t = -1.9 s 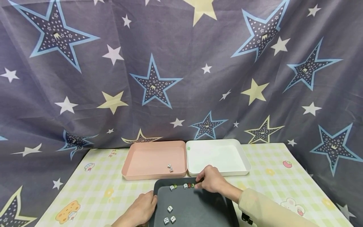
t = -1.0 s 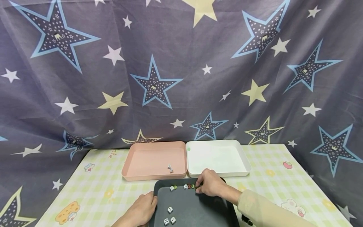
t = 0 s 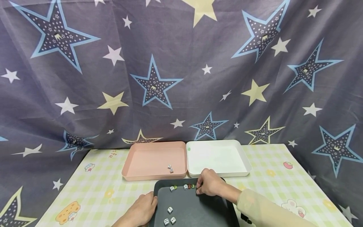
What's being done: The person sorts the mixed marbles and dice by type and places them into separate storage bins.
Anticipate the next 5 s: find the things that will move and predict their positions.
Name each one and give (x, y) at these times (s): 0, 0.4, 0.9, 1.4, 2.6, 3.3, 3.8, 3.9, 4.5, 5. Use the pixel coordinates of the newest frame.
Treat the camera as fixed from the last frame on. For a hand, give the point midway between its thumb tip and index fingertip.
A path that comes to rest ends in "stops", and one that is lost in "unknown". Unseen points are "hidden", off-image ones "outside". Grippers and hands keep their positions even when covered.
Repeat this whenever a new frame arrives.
clear glass marble: (197, 187) (196, 186) (194, 184) (195, 178) (201, 168) (203, 164) (202, 164) (202, 164) (202, 167) hidden
right hand: (192, 191) (191, 188) (190, 184) (190, 180) (197, 168) (199, 163) (198, 163) (198, 162) (198, 160) (196, 165)

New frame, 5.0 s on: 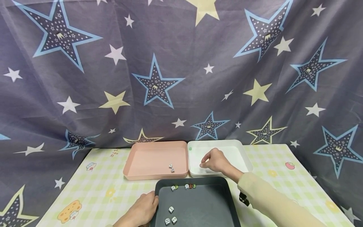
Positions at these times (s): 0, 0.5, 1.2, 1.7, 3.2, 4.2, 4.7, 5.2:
right hand: (197, 164) (196, 167) (194, 173) (192, 179) (189, 187) (188, 190) stops

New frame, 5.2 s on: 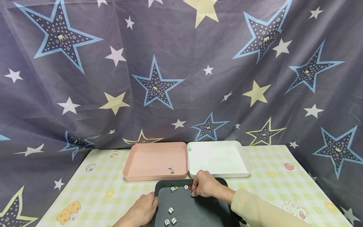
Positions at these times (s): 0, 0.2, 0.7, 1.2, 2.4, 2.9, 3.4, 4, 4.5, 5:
green glass marble: (193, 188) (194, 188) (195, 186) (196, 183) (202, 168) (205, 166) (205, 165) (205, 165) (203, 165) (204, 171)
right hand: (188, 193) (189, 193) (190, 189) (190, 184) (196, 169) (200, 166) (201, 165) (200, 166) (199, 165) (198, 161)

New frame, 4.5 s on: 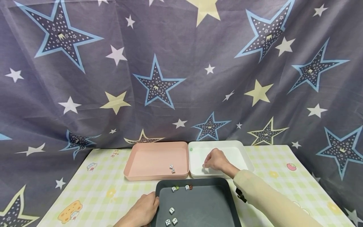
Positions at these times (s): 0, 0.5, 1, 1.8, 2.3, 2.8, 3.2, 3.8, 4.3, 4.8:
right hand: (200, 165) (200, 162) (197, 166) (190, 173) (187, 178) (184, 182) (181, 185) (178, 191) (174, 197) (171, 204)

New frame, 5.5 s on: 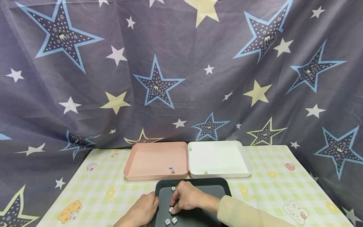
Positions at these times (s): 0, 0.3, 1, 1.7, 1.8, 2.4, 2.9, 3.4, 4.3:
white die: (171, 209) (171, 209) (171, 210) (171, 206) (171, 203) (172, 191) (173, 181) (173, 173) (169, 169)
right hand: (168, 208) (167, 209) (168, 210) (168, 205) (168, 203) (169, 192) (170, 181) (169, 174) (166, 170)

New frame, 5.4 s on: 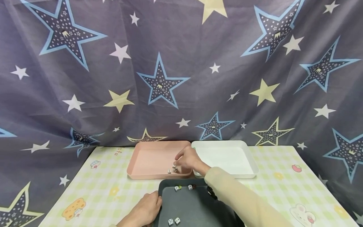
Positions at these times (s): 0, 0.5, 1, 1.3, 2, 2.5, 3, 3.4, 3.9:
right hand: (171, 162) (174, 164) (175, 167) (176, 170) (178, 179) (181, 184) (184, 188) stops

